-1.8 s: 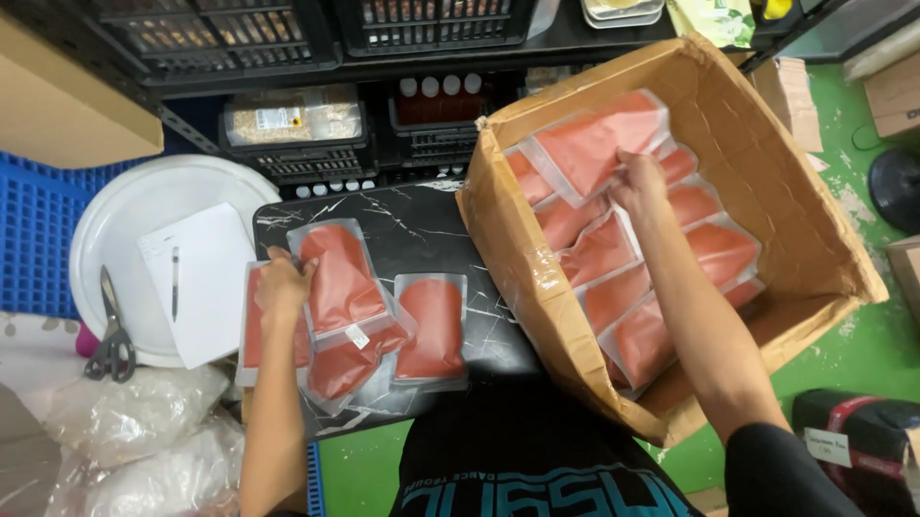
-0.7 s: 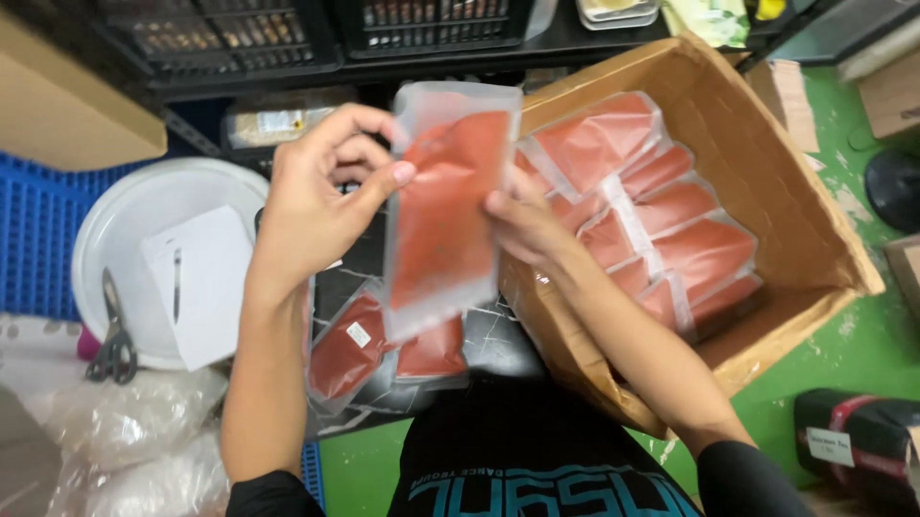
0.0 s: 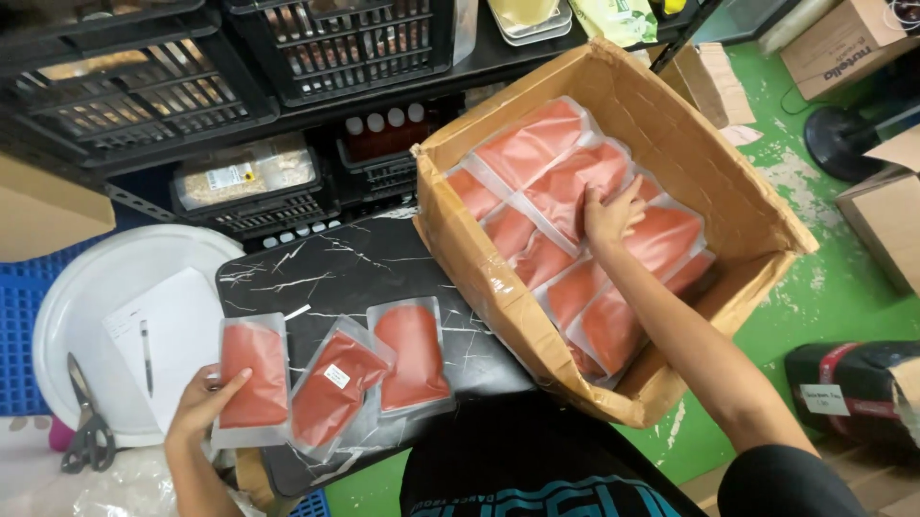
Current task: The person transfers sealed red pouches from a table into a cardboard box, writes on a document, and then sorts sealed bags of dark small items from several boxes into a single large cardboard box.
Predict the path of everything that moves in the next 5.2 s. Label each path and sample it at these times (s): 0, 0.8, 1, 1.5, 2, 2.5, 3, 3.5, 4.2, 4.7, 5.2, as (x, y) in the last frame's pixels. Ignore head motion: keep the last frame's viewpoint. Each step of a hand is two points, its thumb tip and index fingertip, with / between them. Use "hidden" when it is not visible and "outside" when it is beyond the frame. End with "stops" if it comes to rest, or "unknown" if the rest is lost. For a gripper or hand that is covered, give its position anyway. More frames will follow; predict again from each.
sealed red pouch: (253, 378) (630, 216) (591, 221) (600, 226) (604, 207) stops
sealed red pouch: (410, 355) (410, 355) (410, 355) (410, 355) (410, 355) (396, 338) (618, 239) (619, 257) (665, 269) (613, 236) (619, 229)
red pouch with white label: (338, 386) (338, 386) (338, 386) (338, 386) (338, 386) (335, 358) (461, 234) (599, 195) (682, 169) (650, 290) (636, 304)
left hand: (249, 369)/(230, 369) (630, 140)/(617, 149) (645, 132)/(641, 132) (616, 166)/(623, 134) (272, 342)/(250, 339) (323, 364)/(315, 337) (432, 202)/(431, 203) (564, 161)/(558, 164) (661, 199)/(653, 166) (558, 245)/(555, 240) (562, 235)/(568, 229)
right hand: (593, 187)/(640, 177) (679, 182)/(667, 179) (643, 190)/(624, 202) (635, 190)/(689, 156) (350, 309)/(350, 306) (359, 300)/(356, 301) (655, 172)/(646, 175) (643, 188)/(638, 185) (665, 198)/(674, 153) (676, 272)/(636, 255) (638, 279)/(627, 277)

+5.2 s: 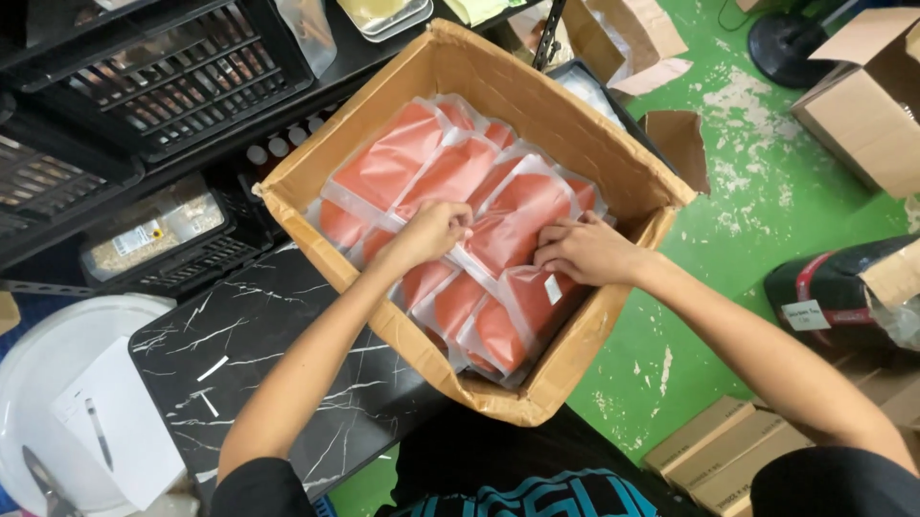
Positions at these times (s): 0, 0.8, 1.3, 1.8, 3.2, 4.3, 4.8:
sealed red pouch: (515, 223) (536, 222) (536, 222) hidden hidden hidden hidden
white paper sheets: (118, 424) (118, 424) (118, 424) (118, 424) outside (344, 402) (344, 402)
ballpoint pen: (98, 434) (98, 434) (98, 434) (98, 434) hidden (259, 426) (257, 432)
left hand: (465, 237)/(471, 230) (540, 261)/(540, 216) (499, 253)/(492, 217) (148, 406)/(144, 391) outside (283, 469)/(271, 459) (280, 471)/(270, 461)
right hand: (544, 269)/(536, 268) (544, 287)/(539, 286) (529, 267)/(521, 260) (154, 408)/(154, 402) (46, 471)/(48, 482) (247, 436)/(275, 437) (246, 438)/(275, 439)

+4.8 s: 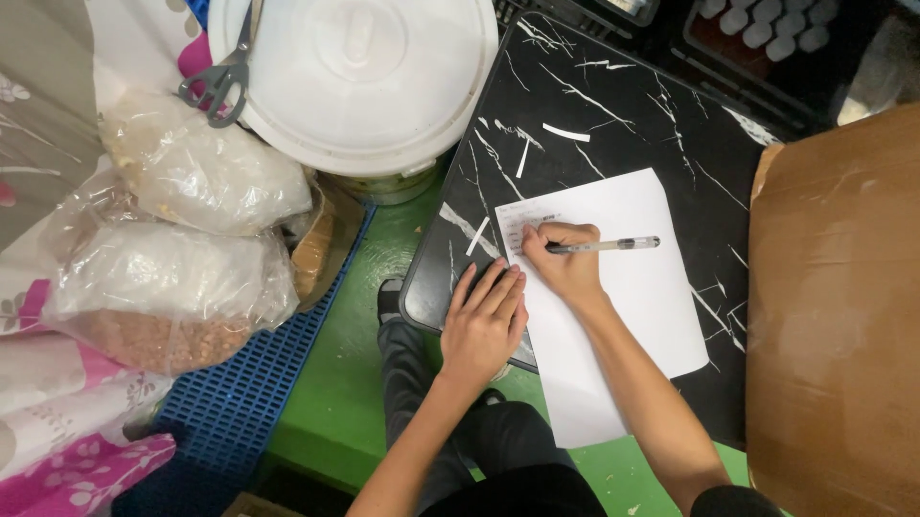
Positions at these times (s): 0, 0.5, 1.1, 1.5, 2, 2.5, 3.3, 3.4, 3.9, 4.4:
ballpoint pen: (602, 246) (603, 248) (605, 247) (605, 247) (614, 234) (614, 243) (622, 241) (619, 244) (628, 242) (630, 242)
right hand: (521, 227)/(547, 262) (520, 225)/(549, 264) (524, 228)/(550, 267) (526, 225)/(551, 263) (536, 220)/(558, 259) (534, 224)/(564, 264) (542, 221)/(563, 261) (543, 224)/(563, 263) (547, 221)/(566, 262) (549, 221)/(572, 260)

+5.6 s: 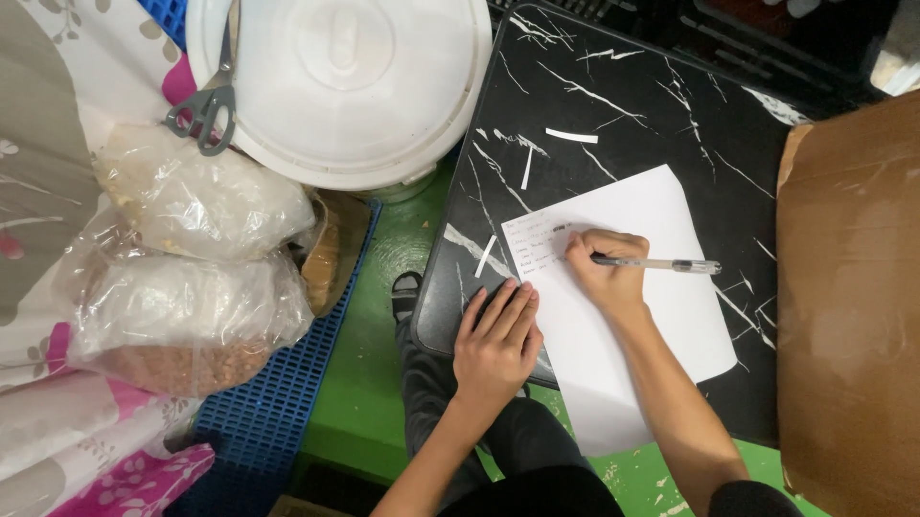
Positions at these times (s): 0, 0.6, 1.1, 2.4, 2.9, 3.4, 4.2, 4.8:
worn cardboard box of red pouches: (851, 304) (851, 304) (851, 304) outside outside outside outside outside
white paper sheets: (618, 306) (618, 306) (594, 314) hidden hidden hidden hidden hidden
ballpoint pen: (654, 264) (682, 234) (626, 223) hidden hidden hidden hidden hidden
left hand: (529, 316)/(538, 294) (559, 405)/(556, 399) (558, 375)/(538, 385) unknown
right hand: (568, 231)/(594, 275) (615, 217)/(618, 247) (618, 252)/(625, 256) outside outside outside outside outside

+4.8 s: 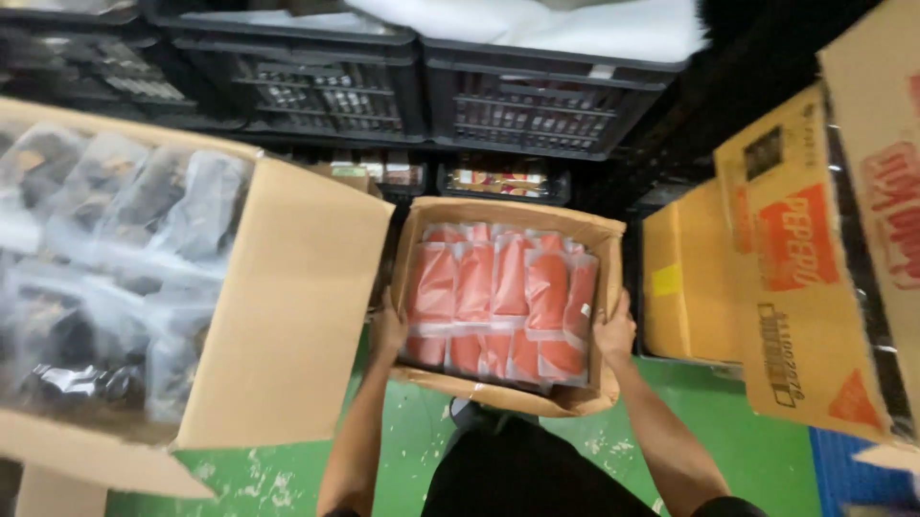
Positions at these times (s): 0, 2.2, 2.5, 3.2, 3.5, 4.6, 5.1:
worn cardboard box of red pouches: (503, 304) (403, 415) (403, 415) (403, 415) (403, 415) hidden hidden
flapped cardboard box of dark bags: (19, 509) (19, 509) (19, 509) (19, 509) (19, 509) (17, 498) (42, 463)
right hand: (602, 313)/(622, 291) (289, 355)/(269, 342) (255, 420)/(230, 421) outside outside outside (92, 493)/(93, 498)

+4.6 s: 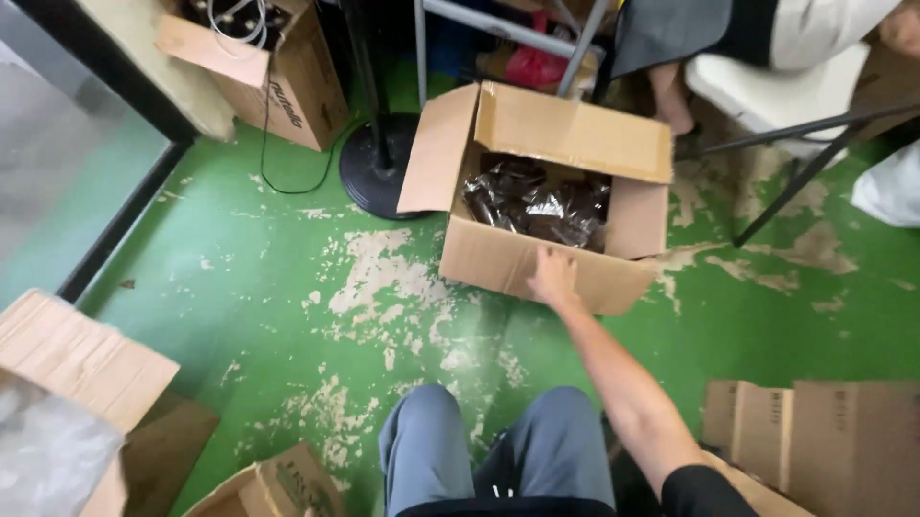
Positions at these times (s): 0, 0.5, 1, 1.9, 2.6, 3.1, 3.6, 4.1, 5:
small empty cardboard box: (273, 491) (242, 323) (558, 130) (632, 179) (632, 179) hidden hidden hidden hidden
flapped cardboard box of dark bags: (549, 198) (557, 205) (519, 318) (543, 298) (485, 471) hidden hidden hidden hidden
right hand: (530, 278)/(538, 247) (549, 290)/(542, 287) (512, 417)/(508, 421) (659, 339)/(663, 331) (712, 416)/(710, 390) unknown

